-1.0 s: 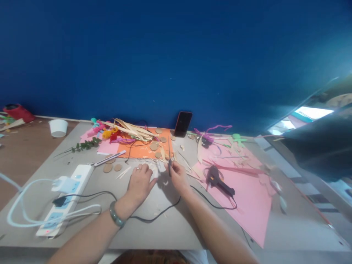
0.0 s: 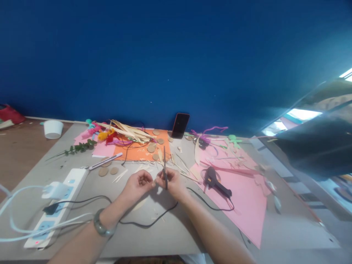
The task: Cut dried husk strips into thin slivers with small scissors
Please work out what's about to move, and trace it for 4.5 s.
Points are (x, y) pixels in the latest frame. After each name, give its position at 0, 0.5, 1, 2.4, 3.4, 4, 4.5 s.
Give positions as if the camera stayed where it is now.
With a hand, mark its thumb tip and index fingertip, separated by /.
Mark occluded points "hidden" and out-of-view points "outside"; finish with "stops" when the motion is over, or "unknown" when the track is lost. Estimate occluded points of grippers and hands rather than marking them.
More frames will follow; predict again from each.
small black-handled scissors: (165, 172) (156, 179) (151, 183) (152, 182) (162, 173) (160, 175) (152, 182)
short dried husk strip: (154, 183) (147, 175) (145, 175) (144, 173) (153, 189) (148, 182) (145, 176)
left hand: (155, 184)/(151, 182) (146, 171)/(144, 173) (143, 169)/(142, 170) (143, 169)/(141, 170) (156, 184)/(154, 188) (150, 177)/(148, 174) (144, 171)/(142, 172)
right hand: (155, 180)/(163, 180) (149, 190)/(156, 186) (146, 195)/(153, 195) (149, 193)/(156, 195) (155, 184)/(158, 183) (153, 182)/(157, 182) (150, 193)/(156, 193)

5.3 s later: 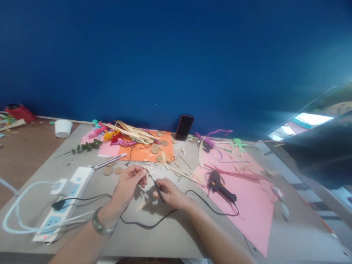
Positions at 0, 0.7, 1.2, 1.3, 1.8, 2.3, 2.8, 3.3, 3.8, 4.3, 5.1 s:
small black-handled scissors: (155, 183) (157, 183) (159, 178) (160, 178) (166, 171) (163, 175) (156, 183) (155, 184) (155, 184) (156, 184) (161, 178)
short dried husk strip: (149, 175) (148, 175) (149, 178) (151, 179) (152, 180) (156, 181) (150, 177) (149, 175) (148, 174) (147, 173) (154, 179)
left hand: (147, 170)/(146, 174) (147, 170)/(146, 173) (149, 172)/(147, 173) (150, 173)/(148, 174) (154, 179)/(150, 176) (157, 183)/(155, 186) (149, 172)/(147, 174) (147, 171)/(145, 175) (147, 171)/(146, 174) (147, 171)/(146, 174) (153, 176)/(152, 181)
right hand: (153, 193)/(160, 195) (155, 192)/(164, 194) (155, 185)/(161, 190) (155, 184)/(160, 188) (160, 178)/(164, 182) (158, 181)/(163, 184) (154, 194)/(158, 193) (153, 195)/(158, 195) (153, 194)/(160, 196) (153, 194)/(163, 195) (157, 185)/(161, 187)

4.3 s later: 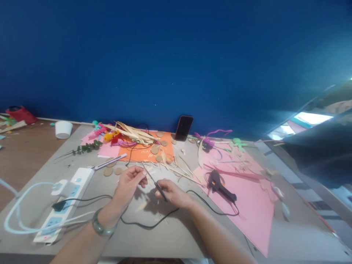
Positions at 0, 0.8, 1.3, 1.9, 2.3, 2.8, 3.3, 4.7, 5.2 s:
small black-handled scissors: (156, 184) (161, 178) (160, 178) (160, 179) (158, 183) (157, 183) (158, 183) (169, 168) (171, 166)
short dried husk strip: (147, 174) (154, 179) (157, 184) (151, 176) (151, 175) (150, 175) (149, 173) hidden hidden
left hand: (146, 172)/(145, 174) (153, 177)/(152, 181) (155, 182)/(156, 183) (151, 175)/(149, 179) (148, 172)/(147, 177) (147, 171)/(147, 176) (147, 171)/(146, 177) (144, 175)/(146, 174) (151, 177)/(149, 179)
right hand: (153, 194)/(162, 195) (156, 185)/(160, 187) (159, 189)/(162, 191) (154, 188)/(162, 188) (155, 194)/(163, 192) (155, 194)/(162, 194) (155, 192)/(163, 194) (167, 171)/(167, 181) (166, 167)/(168, 178)

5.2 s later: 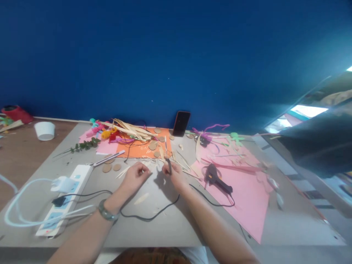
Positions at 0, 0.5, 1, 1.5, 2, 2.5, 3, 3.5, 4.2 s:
small black-handled scissors: (168, 161) (162, 167) (157, 173) (153, 178) (153, 178) (154, 177) (155, 174) (163, 168) (161, 170)
short dried husk strip: (151, 174) (157, 177) (147, 173) (146, 172) (146, 171) (145, 170) (144, 169) (153, 183) (155, 186)
left hand: (149, 172)/(147, 174) (157, 179)/(154, 179) (147, 168)/(146, 170) (144, 165)/(143, 169) (144, 165)/(143, 170) (144, 165)/(142, 169) (143, 163)/(142, 166) (156, 179)/(153, 184) (157, 181)/(154, 183)
right hand: (163, 162)/(166, 172) (158, 172)/(161, 176) (153, 180)/(158, 182) (150, 186)/(157, 187) (150, 186)/(157, 188) (150, 185)/(159, 187) (151, 180)/(158, 184) (158, 176)/(158, 176) (155, 177)/(160, 178)

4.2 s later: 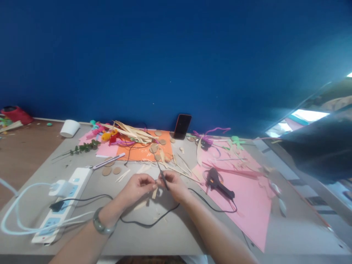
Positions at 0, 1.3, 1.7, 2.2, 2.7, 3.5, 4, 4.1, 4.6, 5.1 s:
small black-handled scissors: (162, 175) (154, 182) (154, 182) (154, 182) (155, 181) (166, 173) (166, 176) (166, 176) (163, 176) (154, 181)
short dried husk strip: (156, 191) (148, 176) (148, 176) (147, 175) (146, 176) (155, 183) (157, 188) (157, 187) (154, 181) (147, 175)
left hand: (158, 186)/(155, 188) (146, 170)/(145, 173) (146, 170)/(144, 172) (146, 170)/(144, 172) (147, 171)/(143, 172) (152, 178)/(151, 180) (154, 182)/(153, 184) (153, 180)/(152, 181) (156, 181)/(151, 183) (147, 171)/(145, 176)
right hand: (156, 182)/(161, 182) (153, 192)/(157, 193) (152, 191)/(158, 193) (151, 190)/(159, 193) (155, 190)/(159, 193) (159, 186)/(164, 185) (158, 192)/(165, 189) (157, 191)/(164, 188) (154, 185)/(163, 185) (152, 194)/(163, 189)

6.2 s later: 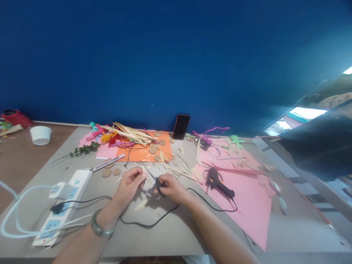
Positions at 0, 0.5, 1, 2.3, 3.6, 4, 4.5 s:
short dried husk strip: (146, 176) (147, 175) (146, 175) (140, 170) stops
left hand: (146, 173)/(143, 180) (146, 173)/(144, 179) (147, 173)/(143, 181) (142, 172)/(140, 174) stops

